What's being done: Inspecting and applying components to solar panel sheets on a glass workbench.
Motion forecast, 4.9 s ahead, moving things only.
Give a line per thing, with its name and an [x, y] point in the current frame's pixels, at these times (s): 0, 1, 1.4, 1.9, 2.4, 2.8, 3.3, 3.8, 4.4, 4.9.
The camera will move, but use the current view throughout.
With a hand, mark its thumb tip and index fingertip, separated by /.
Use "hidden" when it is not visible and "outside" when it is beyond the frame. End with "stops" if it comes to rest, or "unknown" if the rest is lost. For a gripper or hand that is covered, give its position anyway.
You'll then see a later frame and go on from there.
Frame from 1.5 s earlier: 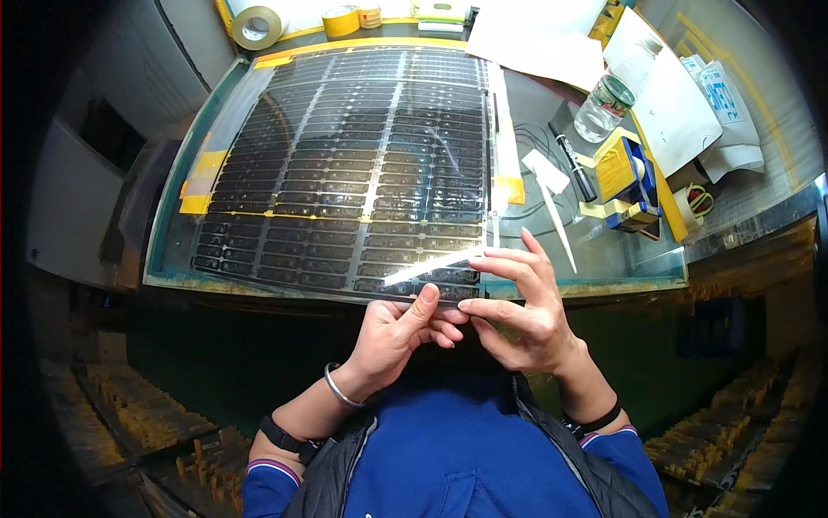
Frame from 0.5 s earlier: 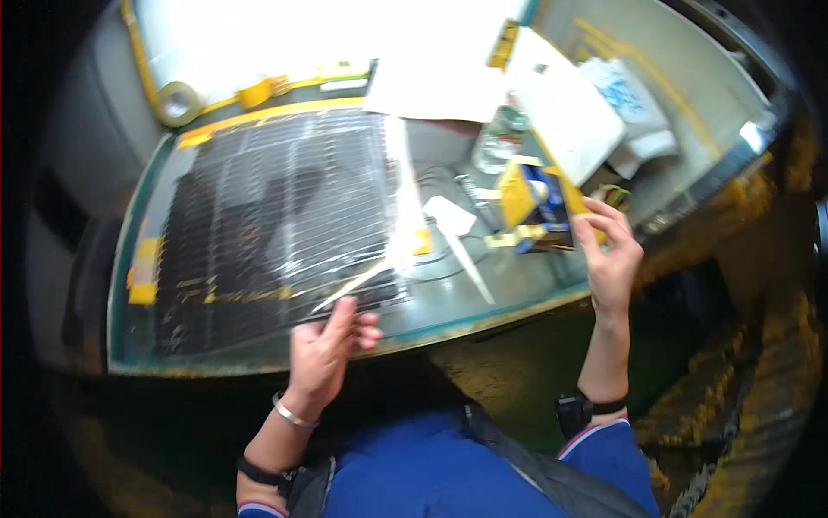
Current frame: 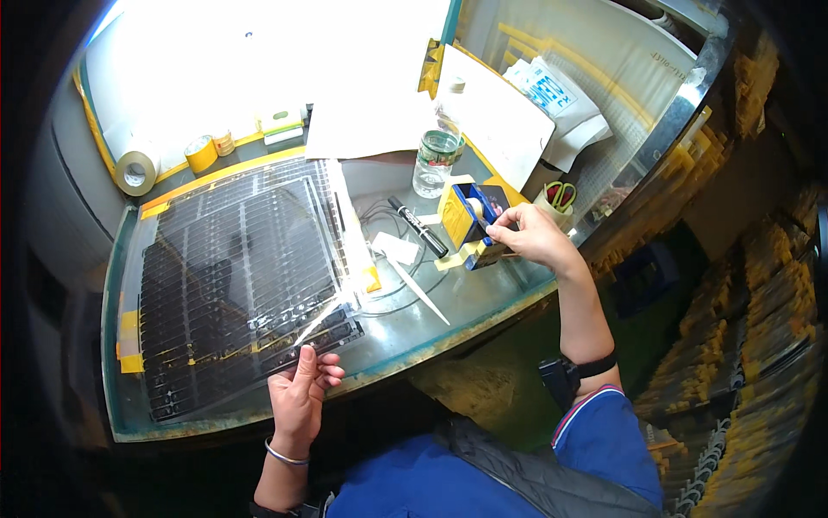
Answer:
black patterned transparent film sheet: [239, 287] [243, 286] [240, 291] [236, 296] [235, 296] [232, 286] [228, 280] [232, 279] [262, 311] [233, 285]
left hand: [302, 348]/[323, 346] [316, 341]/[338, 341] unknown
right hand: [488, 230]/[494, 235] [385, 354]/[389, 341] [357, 345]/[359, 338] unknown

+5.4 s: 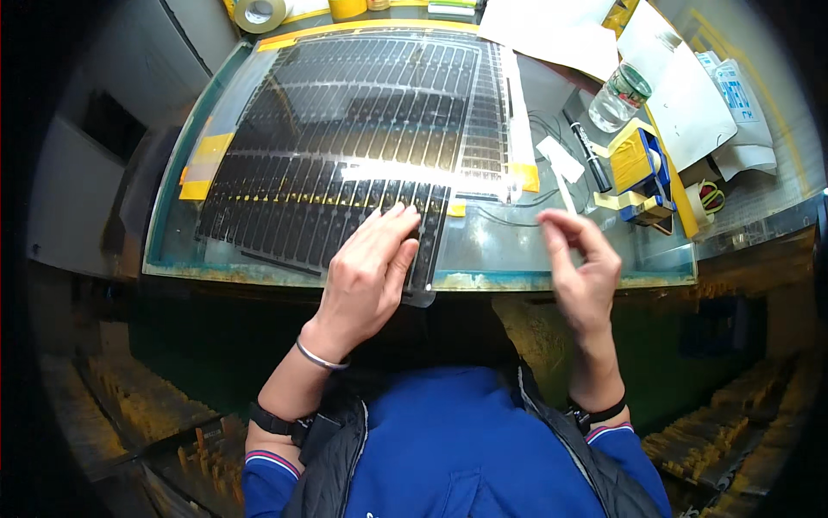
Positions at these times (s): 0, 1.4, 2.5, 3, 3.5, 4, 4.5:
black patterned transparent film sheet: [347, 149] [366, 145] [373, 149] [374, 146] stops
white-handled craft knife: [565, 194] [513, 319] [515, 317] [511, 319] [518, 287] stops
left hand: [411, 243]/[415, 223] [437, 306]/[439, 279] [451, 299]/[457, 274] [451, 297]/[456, 275] [456, 270]/[456, 257] [456, 265]/[458, 256] [450, 254]/[457, 233]
right hand: [543, 232]/[546, 211] [481, 307]/[476, 296] [489, 294]/[489, 286] [485, 292]/[489, 284] [489, 259]/[488, 239] [478, 277]/[490, 246] [475, 274]/[492, 248]

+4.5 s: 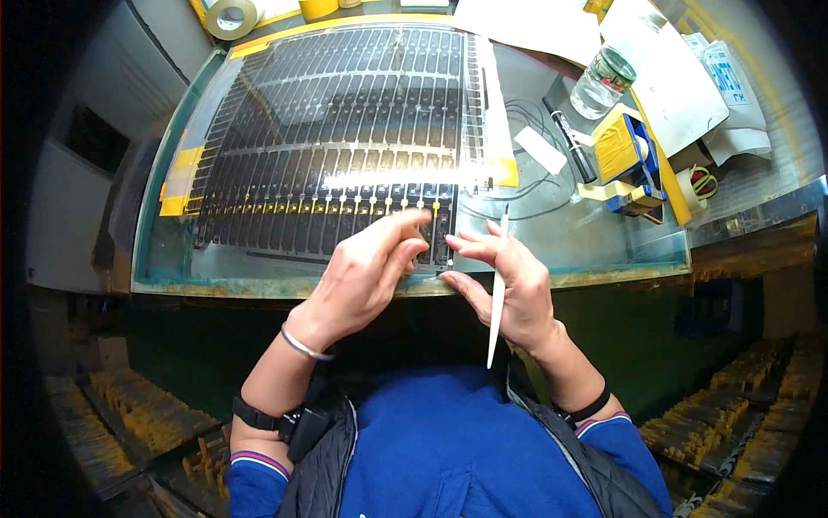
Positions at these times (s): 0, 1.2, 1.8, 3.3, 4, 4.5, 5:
black patterned transparent film sheet: [339, 145] [335, 148] [331, 149] [351, 143] [326, 133] [325, 141] [338, 134]
white-handled craft knife: [498, 290] [473, 292] [489, 292] [636, 317] [604, 238] [555, 154] [555, 154]
small folded white wipe: [541, 150] [541, 150] [541, 150] [541, 150] [545, 196] [547, 232] [574, 259]
left hand: [425, 257]/[431, 235] [444, 299]/[442, 273] [445, 299]/[440, 275] [418, 261]/[416, 255] [416, 268]/[412, 256] [430, 257]/[431, 246] [439, 258]/[440, 248]
right hand: [453, 276]/[469, 249] [470, 258]/[477, 263] [464, 260]/[478, 261] [647, 294]/[651, 292] [522, 149]/[520, 123] [535, 290]/[559, 240] [588, 263]/[565, 246]

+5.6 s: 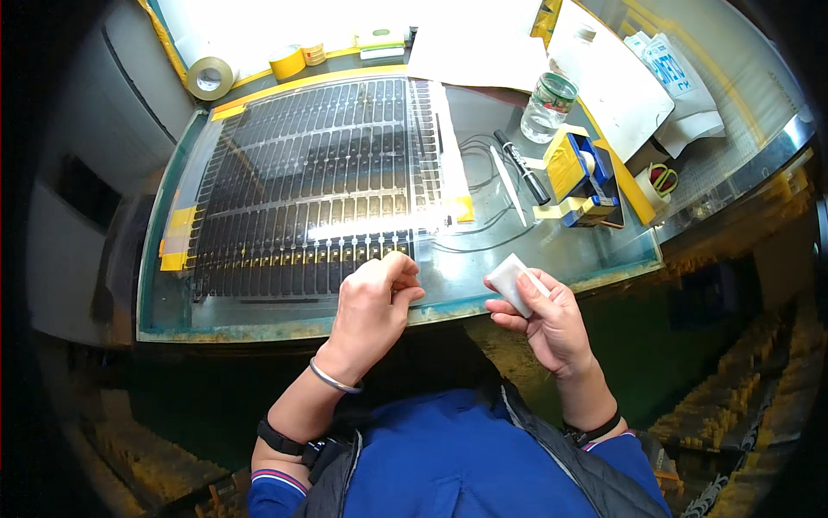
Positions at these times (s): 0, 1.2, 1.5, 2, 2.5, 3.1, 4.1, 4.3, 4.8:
black patterned transparent film sheet: [308, 197] [306, 204] [308, 208] [307, 209] [304, 213] [300, 215] [308, 211] stops
white-handled craft knife: [507, 184] [507, 184] [507, 184] [507, 184] [507, 184] [507, 184] [507, 184] [507, 184] [512, 221]
small folded white wipe: [514, 282] [418, 290] [412, 276] [423, 296] [423, 294] [415, 268] [525, 242] stops
left hand: [413, 288]/[411, 272] [378, 313]/[391, 281] [379, 313]/[396, 286] [379, 307]/[399, 283] [378, 306]/[399, 284] [376, 307]/[398, 285] [367, 303]/[385, 282] [364, 297]/[380, 291] [367, 288]/[371, 275]
right hand: [525, 274]/[504, 273] [439, 310]/[427, 286] [428, 305]/[419, 280] [439, 314]/[427, 294] [441, 306]/[429, 292] [430, 287]/[423, 279] [428, 364]/[412, 316] [469, 305]/[458, 295] [509, 170]/[487, 145]

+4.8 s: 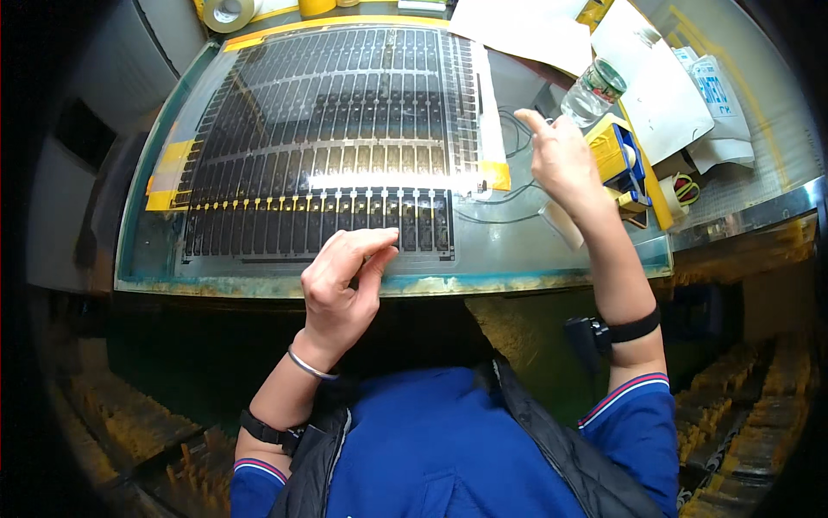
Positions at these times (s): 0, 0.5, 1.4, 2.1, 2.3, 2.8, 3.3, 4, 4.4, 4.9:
white-handled craft knife: [549, 201] [553, 244] [526, 260] [536, 255] [544, 253] [570, 327] [513, 248] [540, 215] [533, 199] [533, 199]
left hand: [383, 248]/[392, 234] [421, 280]/[422, 266] [415, 280]/[423, 260] unknown
right hand: [544, 146]/[526, 116] [514, 232]/[481, 226] [463, 259]/[464, 253] [472, 260]/[472, 260] [487, 265]/[478, 264] [505, 329]/[493, 326] [452, 248]/[447, 243] [557, 196]/[538, 166] [459, 330]/[449, 312] [455, 334]/[454, 325]

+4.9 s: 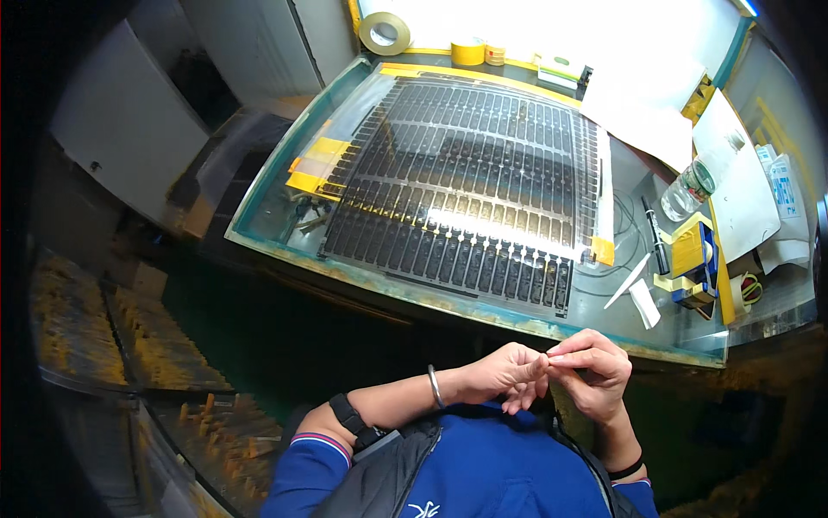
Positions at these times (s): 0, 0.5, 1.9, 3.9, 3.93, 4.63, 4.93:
black patterned transparent film sheet: [463, 184] [463, 184] [470, 219] [473, 200] [471, 199] [468, 206] [467, 205]
left hand: [543, 359]/[540, 392] [523, 358]/[526, 374] [518, 324]/[537, 349] [535, 297]/[550, 316] [536, 298]/[551, 316] [538, 307]/[553, 315] [536, 308]/[551, 317]
right hand: [547, 369]/[552, 360] [554, 324]/[560, 318] [562, 352]/[561, 347] [602, 335]/[610, 329] [595, 337]/[601, 332] [579, 319]/[577, 315] [576, 319]/[576, 315]

